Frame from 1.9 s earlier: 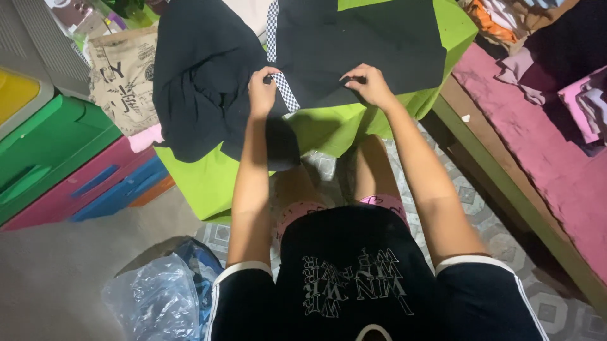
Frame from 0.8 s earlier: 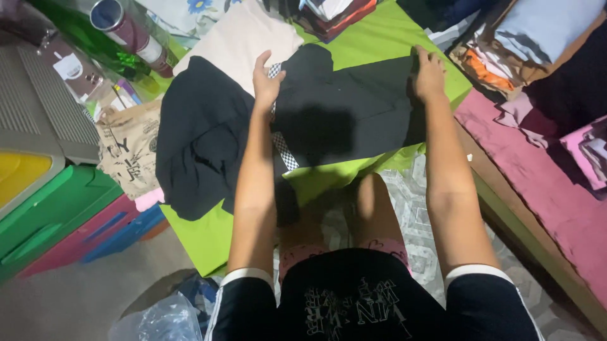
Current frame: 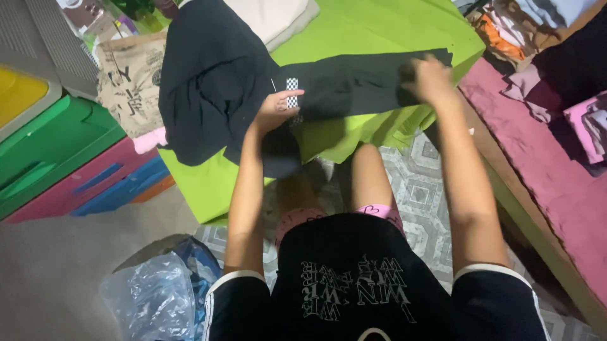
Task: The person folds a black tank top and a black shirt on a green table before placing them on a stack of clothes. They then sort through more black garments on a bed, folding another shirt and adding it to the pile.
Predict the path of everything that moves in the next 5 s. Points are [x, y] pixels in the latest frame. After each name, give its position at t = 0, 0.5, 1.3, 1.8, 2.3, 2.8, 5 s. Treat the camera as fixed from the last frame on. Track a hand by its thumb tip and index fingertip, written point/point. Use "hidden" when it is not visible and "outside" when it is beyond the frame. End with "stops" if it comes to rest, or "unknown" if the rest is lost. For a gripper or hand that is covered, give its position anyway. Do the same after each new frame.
black tank top with checkered trim: [360, 85] [361, 85] [362, 85] [361, 85] [368, 85] [331, 90] hidden
left hand: [298, 111]/[304, 97] [288, 100]/[296, 83] [311, 81]/[315, 67] [330, 103]/[334, 83] [330, 100]/[333, 82] [298, 74]/[302, 78] [438, 97]/[459, 87]
right hand: [404, 88]/[413, 63] [347, 99]/[351, 83] [382, 56]/[379, 54] [382, 65]/[392, 52] [436, 74]/[459, 73] [318, 68]/[320, 67] unknown

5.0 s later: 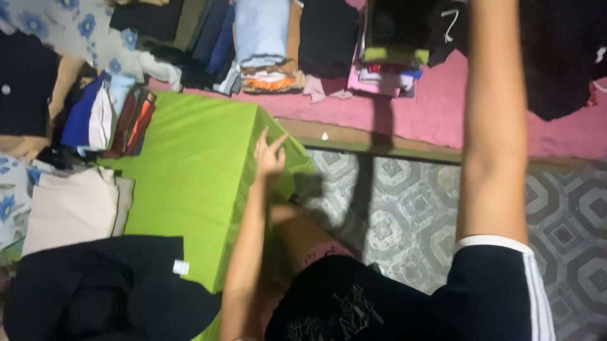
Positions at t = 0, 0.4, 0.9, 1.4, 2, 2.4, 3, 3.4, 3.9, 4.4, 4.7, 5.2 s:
black shirt: [104, 289] [104, 289] [104, 289] [147, 261] [148, 255] [185, 183] [204, 160] [204, 180] [184, 195] [125, 186] [199, 167] [209, 168]
left hand: [281, 151]/[285, 134] [280, 142]/[277, 124] [256, 154]/[254, 137] [132, 268]/[111, 259] [57, 327]/outside [116, 253]/[98, 253] [185, 228]/[159, 220] [148, 256]/[142, 255] [35, 302]/[39, 294] outside [160, 268]/[161, 262] [170, 254]/[143, 260]

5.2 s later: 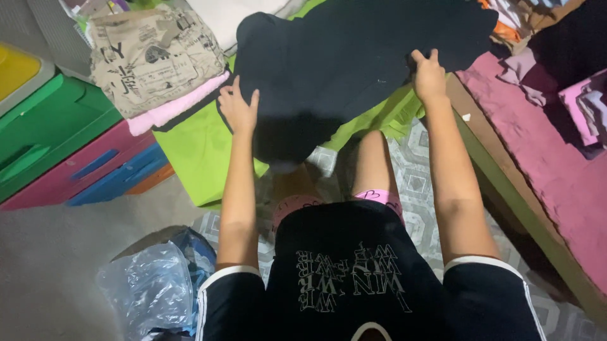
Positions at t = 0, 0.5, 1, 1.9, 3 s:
black shirt: [351, 62] [356, 68] [345, 64] [350, 67] [349, 80]
left hand: [259, 95]/[237, 77] [256, 94]/[240, 82] [247, 96]/[226, 85] [237, 53]/[254, 81] [225, 61]/[232, 56]
right hand: [416, 73]/[411, 56] [442, 91]/[447, 81] [376, 87]/[386, 66] [378, 98]/[388, 73] [376, 91]/[387, 82]

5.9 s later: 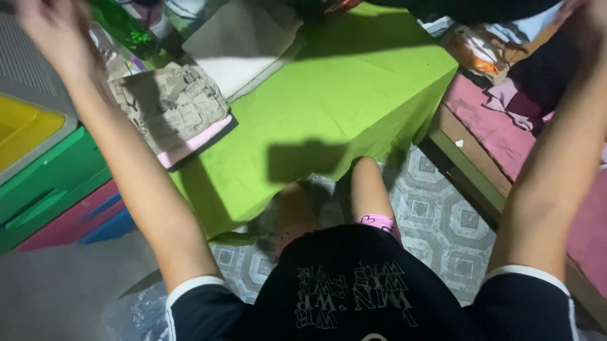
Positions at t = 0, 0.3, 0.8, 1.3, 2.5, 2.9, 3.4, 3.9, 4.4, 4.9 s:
black shirt: [455, 8] [322, 69] [329, 86] [318, 88] [333, 94] [330, 92] [336, 98] [333, 113] [331, 98] [331, 100]
left hand: [85, 18]/[74, 11] [193, 129]/[193, 129] [204, 161]/[203, 162] [219, 152]/[207, 145] [252, 131]/[251, 124] [261, 131]/[249, 111] [237, 74]/[231, 56] [247, 62]/[238, 54] [224, 50]/[213, 44] [238, 134]/[239, 113]
right hand: [571, 1]/[566, 17] [475, 67]/[475, 74] [498, 66]/[492, 71] [436, 67]/[443, 51] [316, 131]/[310, 127] [318, 140]/[301, 130] [398, 64]/[391, 50] [404, 47]/[401, 40] [478, 31]/[483, 30] [436, 69]/[439, 67]

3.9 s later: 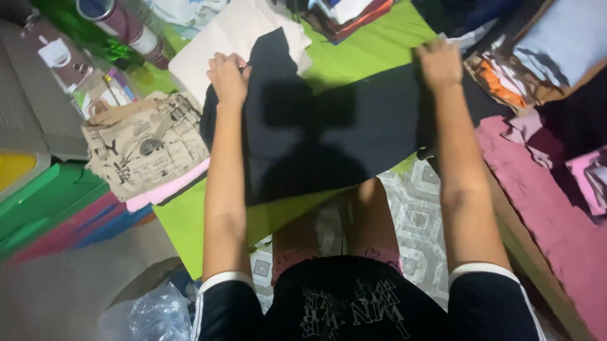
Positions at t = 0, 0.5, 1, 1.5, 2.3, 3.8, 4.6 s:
black shirt: [341, 128] [341, 114] [341, 117] [341, 123] [345, 126] [338, 129] [345, 125]
left hand: [250, 69]/[240, 61] [224, 69]/[211, 63] [238, 152]/[240, 132] [239, 143]/[244, 124] [245, 147]/[243, 123] [264, 127]/[261, 112] [293, 124]/[292, 109]
right hand: [426, 56]/[422, 48] [510, 43]/[517, 41] [459, 85]/[462, 83] [289, 124]/[299, 111] [308, 139]/[292, 128] [343, 116]/[339, 102] [382, 141]/[386, 133]

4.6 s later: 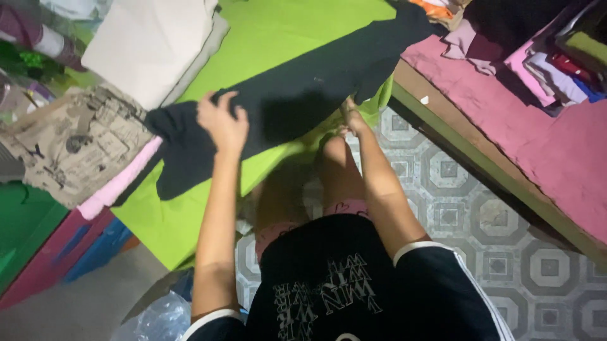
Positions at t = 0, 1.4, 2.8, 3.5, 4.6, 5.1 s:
black shirt: [299, 99] [301, 84] [304, 94] [274, 113] [261, 120] [255, 120]
left hand: [240, 111]/[234, 97] [426, 28]/outside [360, 13]/[371, 10] [323, 75]/[322, 71] [283, 86]/[279, 80] [287, 105]/[263, 83]
right hand: [344, 106]/[347, 98] [419, 36]/[410, 34] [429, 32]/[415, 30] [364, 61]/[367, 50] [316, 85]/[323, 75] [327, 124]/[328, 109]

